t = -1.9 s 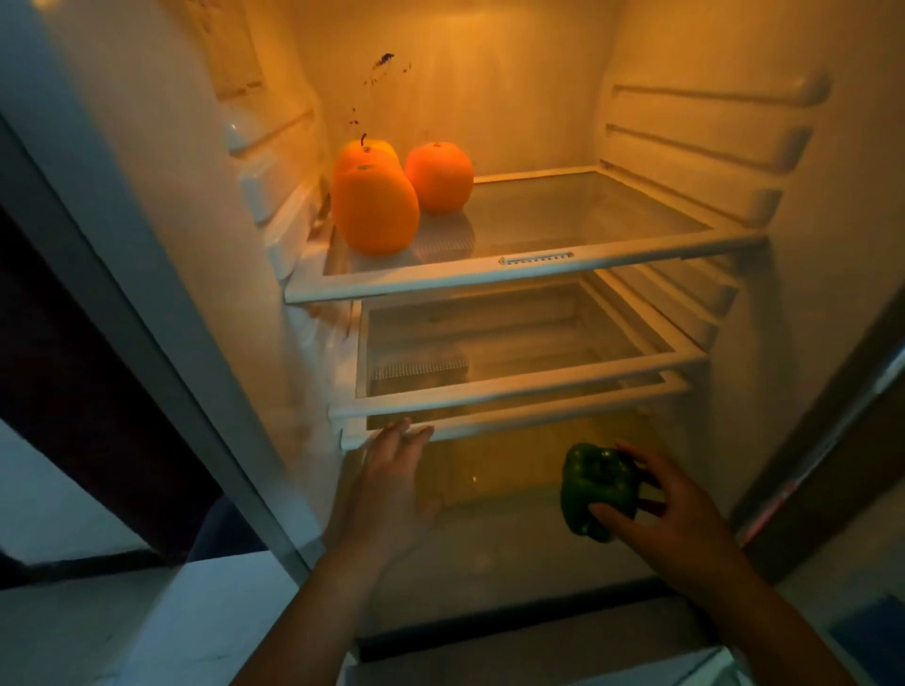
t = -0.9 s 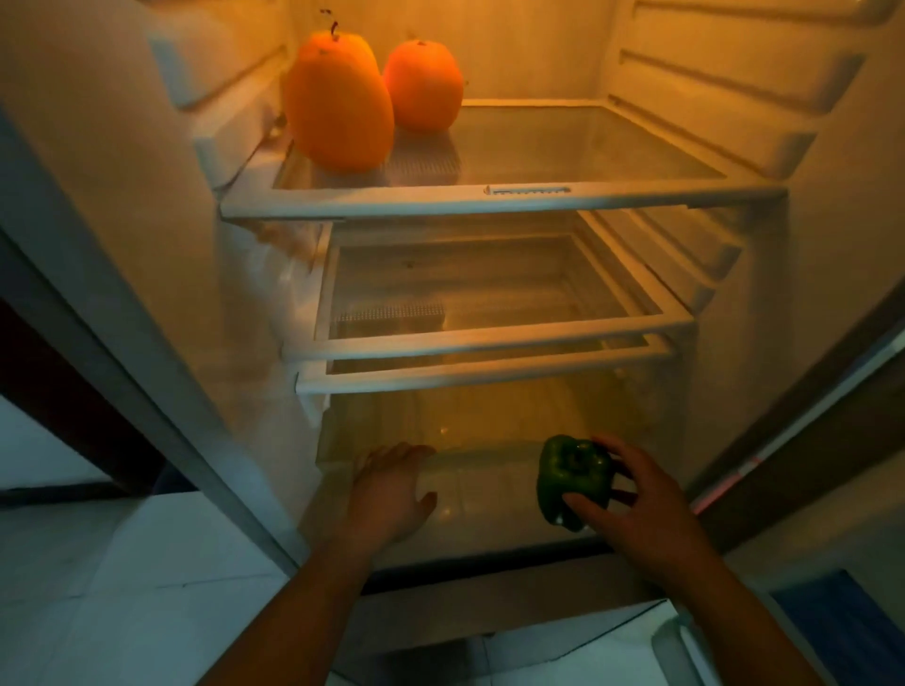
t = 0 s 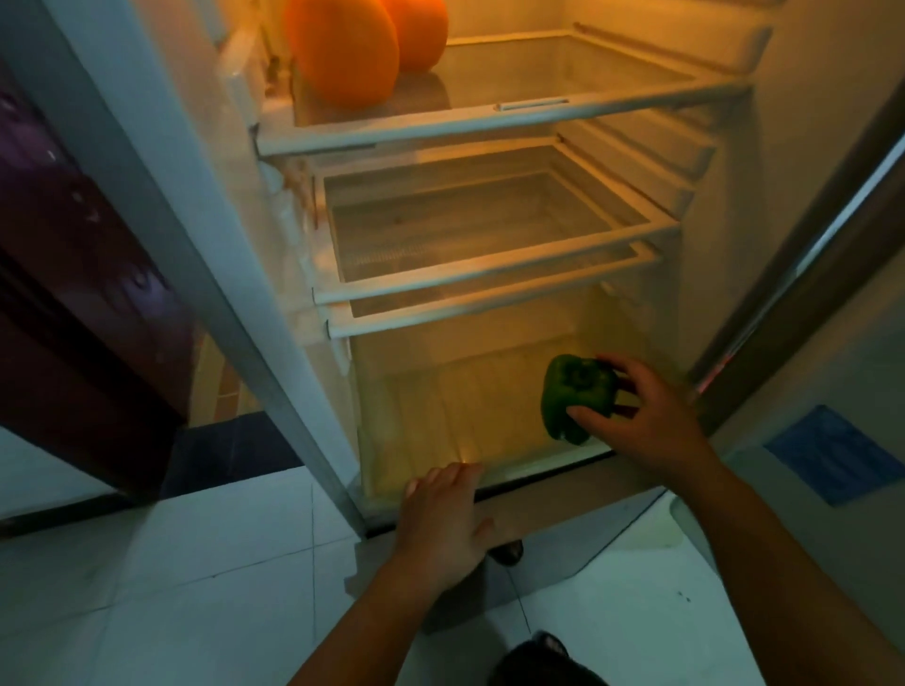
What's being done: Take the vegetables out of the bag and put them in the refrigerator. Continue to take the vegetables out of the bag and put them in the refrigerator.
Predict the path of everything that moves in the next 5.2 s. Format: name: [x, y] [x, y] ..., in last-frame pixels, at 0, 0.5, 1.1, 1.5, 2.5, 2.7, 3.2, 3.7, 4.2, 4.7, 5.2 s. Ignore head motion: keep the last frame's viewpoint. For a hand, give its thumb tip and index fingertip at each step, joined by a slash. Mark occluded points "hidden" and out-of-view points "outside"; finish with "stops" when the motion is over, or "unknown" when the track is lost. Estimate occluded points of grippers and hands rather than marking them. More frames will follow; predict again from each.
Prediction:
green bell pepper: [578, 397] [516, 387] [465, 397] [422, 403] [433, 412] [416, 396] [413, 395] [413, 395] hidden hidden hidden
clear plastic crisper drawer: [502, 396] [520, 383] [520, 383] [520, 383] [520, 383] [520, 383] [520, 383] [520, 383] [520, 383] hidden hidden
left hand: [498, 505]/[489, 454] [481, 429]/[465, 396] [448, 427]/[417, 395] [443, 434]/[417, 412] [439, 416]/[426, 397] [440, 423]/[414, 392] [450, 448]/[436, 406] [533, 565]/[543, 509] outside unknown
right hand: [569, 412]/[588, 353] [509, 403]/[520, 346] [464, 408]/[459, 363] [427, 404]/[422, 371] [430, 405]/[428, 376] [417, 393]/[415, 359] [475, 418]/[478, 382] [601, 614]/[616, 552] outside unknown

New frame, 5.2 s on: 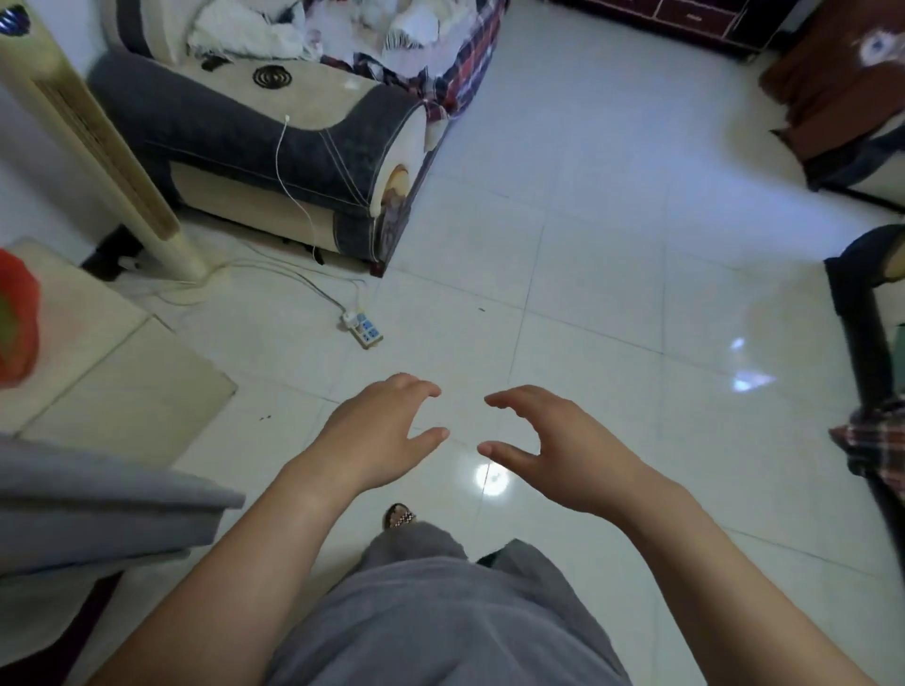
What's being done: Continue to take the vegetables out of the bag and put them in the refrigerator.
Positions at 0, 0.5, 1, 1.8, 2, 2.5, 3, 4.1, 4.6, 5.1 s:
red plastic bag: [14, 318] [14, 318] [14, 318] [14, 318] [14, 318] [2, 310] [8, 337] outside outside outside
long green bitter gourd: hidden outside outside outside outside outside outside outside [3, 348] outside
left hand: [450, 421]/[443, 378] [315, 260]/[291, 247] [165, 164]/[135, 173] outside outside outside outside outside outside outside
right hand: [477, 439]/[478, 391] [355, 236]/[341, 220] [168, 95]/[139, 95] outside outside outside outside outside outside outside

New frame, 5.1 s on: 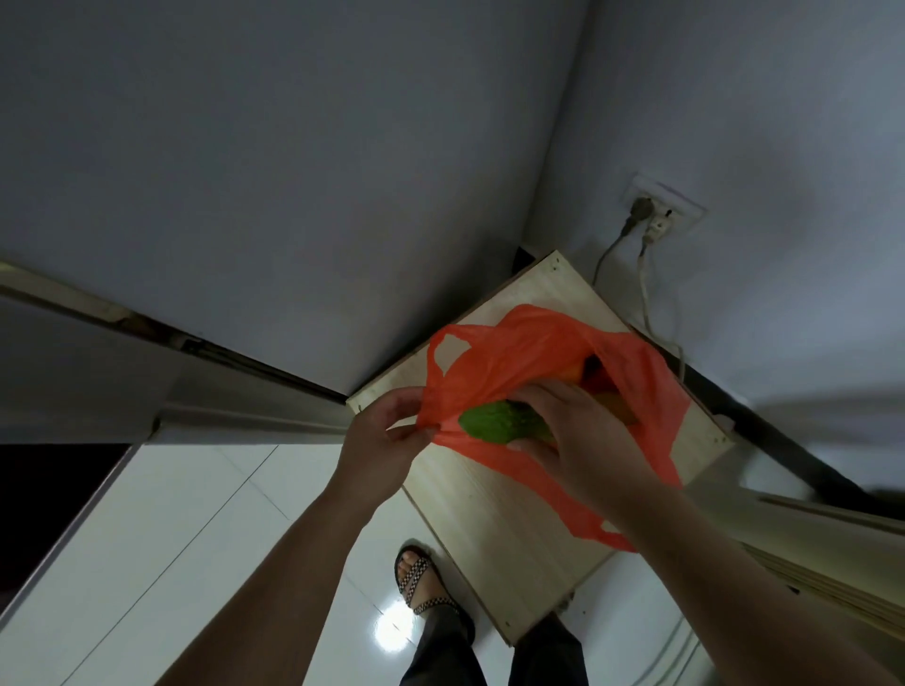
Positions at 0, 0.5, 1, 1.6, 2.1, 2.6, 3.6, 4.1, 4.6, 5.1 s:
red plastic bag: [559, 410] [557, 428] [557, 428] [555, 406] [576, 409] [574, 416] [544, 402] stops
long green bitter gourd: [520, 421] [588, 347] [509, 299] [496, 345] [509, 361] [532, 380] [515, 381] [509, 408] [435, 514] outside
red bell pepper: [597, 375] [597, 375] [597, 375] [597, 375] [597, 375] [597, 375] [614, 409] [697, 454] outside hidden
left hand: [440, 428]/[439, 393] [530, 395]/[517, 323] [543, 370]/[519, 310] [527, 366]/[494, 327] [534, 386]/[504, 340] [557, 404]/[532, 355] [532, 411]/[507, 363] [567, 492]/[526, 414] outside unknown
right hand: [509, 441]/[504, 397] [589, 347]/[604, 297] [646, 334]/[654, 284] [588, 360]/[582, 356] [635, 416]/[609, 383] [659, 415]/[650, 384] [599, 437]/[605, 365] [657, 503]/[706, 391] outside/[761, 624] unknown

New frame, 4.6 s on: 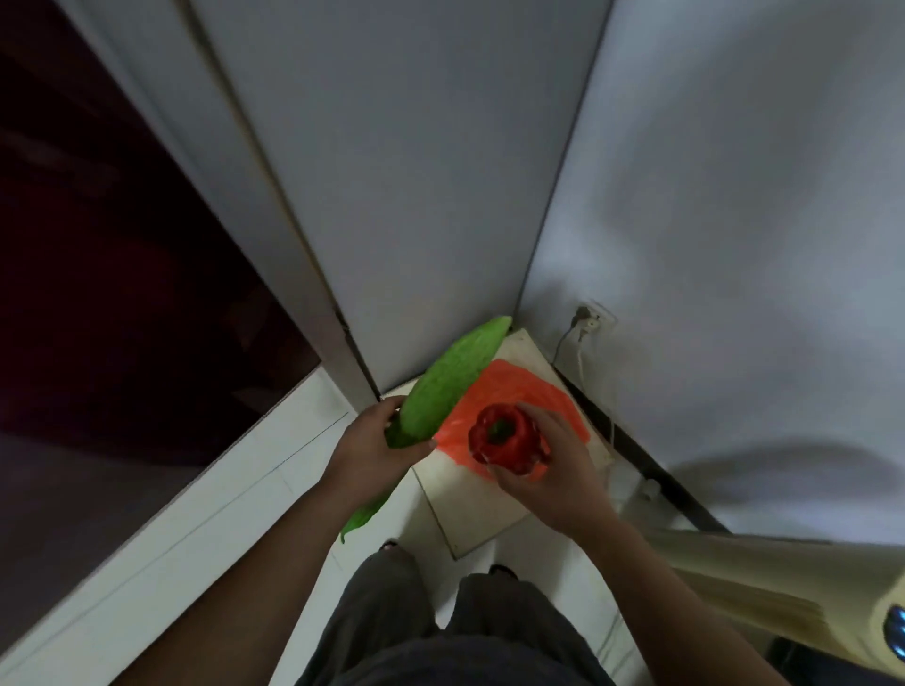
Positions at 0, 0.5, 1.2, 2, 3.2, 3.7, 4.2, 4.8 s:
long green bitter gourd: [431, 403] [315, 587] outside outside outside outside [4, 46] [70, 26]
red bell pepper: [506, 438] [415, 574] outside outside outside outside outside [147, 65]
left hand: [438, 440]/[425, 405] [351, 607]/[297, 578] outside outside outside outside [5, 75]/[33, 52] [73, 58]/[83, 38]
right hand: [488, 470]/[513, 404] [421, 600]/[396, 508] outside outside outside outside [4, 99]/[31, 69] [163, 89]/[215, 86]

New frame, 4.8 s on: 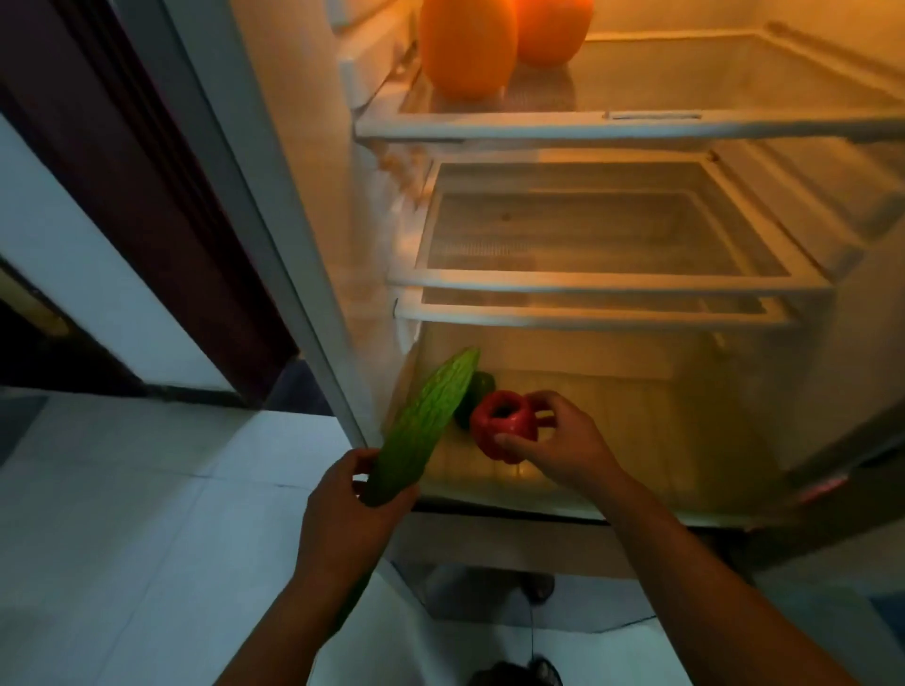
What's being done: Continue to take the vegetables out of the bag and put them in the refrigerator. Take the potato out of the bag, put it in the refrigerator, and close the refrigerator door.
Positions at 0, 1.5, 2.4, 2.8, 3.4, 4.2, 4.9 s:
long green bitter gourd: [410, 446] [552, 429] [564, 433] [574, 439] [576, 441] [576, 441] hidden
red bell pepper: [503, 424] hidden [472, 434] [469, 437] [464, 478] [454, 562] hidden
left hand: [419, 479]/[390, 449] [578, 452]/[583, 403] [483, 437]/[485, 404] [484, 441]/[482, 422] [515, 479]/[527, 450] outside unknown
right hand: [495, 438]/[521, 398] [618, 457]/[624, 388] [643, 463]/[644, 422] [603, 450]/[607, 415] [569, 519]/[583, 477] outside unknown

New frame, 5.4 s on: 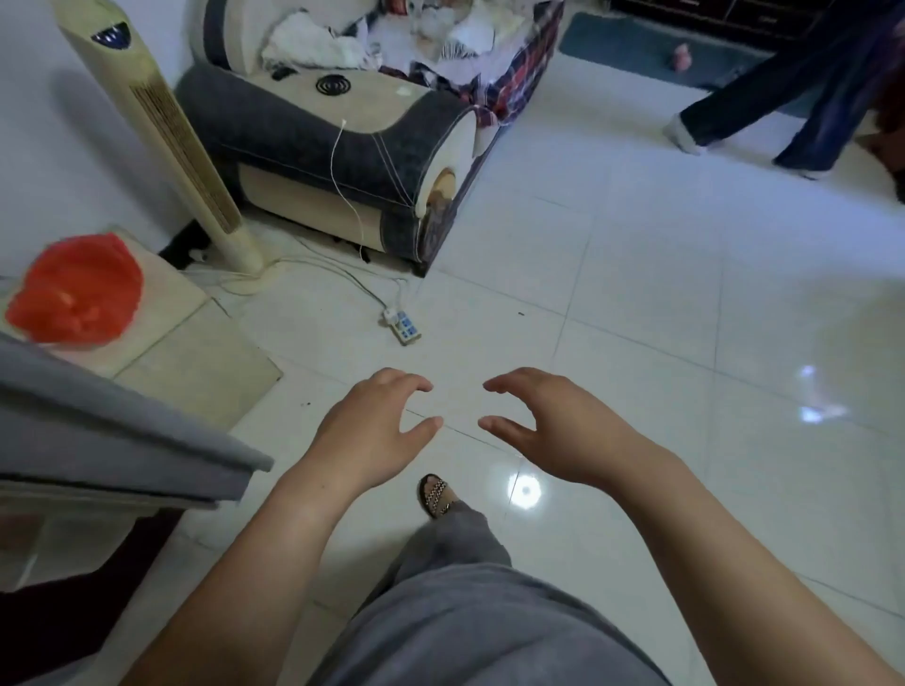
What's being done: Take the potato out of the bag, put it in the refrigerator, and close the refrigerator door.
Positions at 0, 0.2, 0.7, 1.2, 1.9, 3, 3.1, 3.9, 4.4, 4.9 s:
red plastic bag: [78, 290] [78, 290] [78, 290] [78, 290] [78, 290] [79, 288] [84, 292] [86, 304] [93, 315] [96, 312]
left hand: [441, 413]/[435, 380] [434, 296]/[420, 275] [292, 188]/[265, 188] [160, 175]/[138, 176] outside [77, 284]/[40, 277] [86, 288]/[37, 280] [73, 305]/[32, 320] [71, 302]/[39, 328] [75, 314]/[50, 335]
right hand: [480, 415]/[479, 378] [468, 290]/[463, 266] [314, 145]/[296, 142] [175, 120]/[155, 122] outside [28, 247]/[19, 258] [35, 253]/[28, 265] [24, 271]/[15, 280] [28, 295]/[44, 308] [38, 293]/[39, 301]

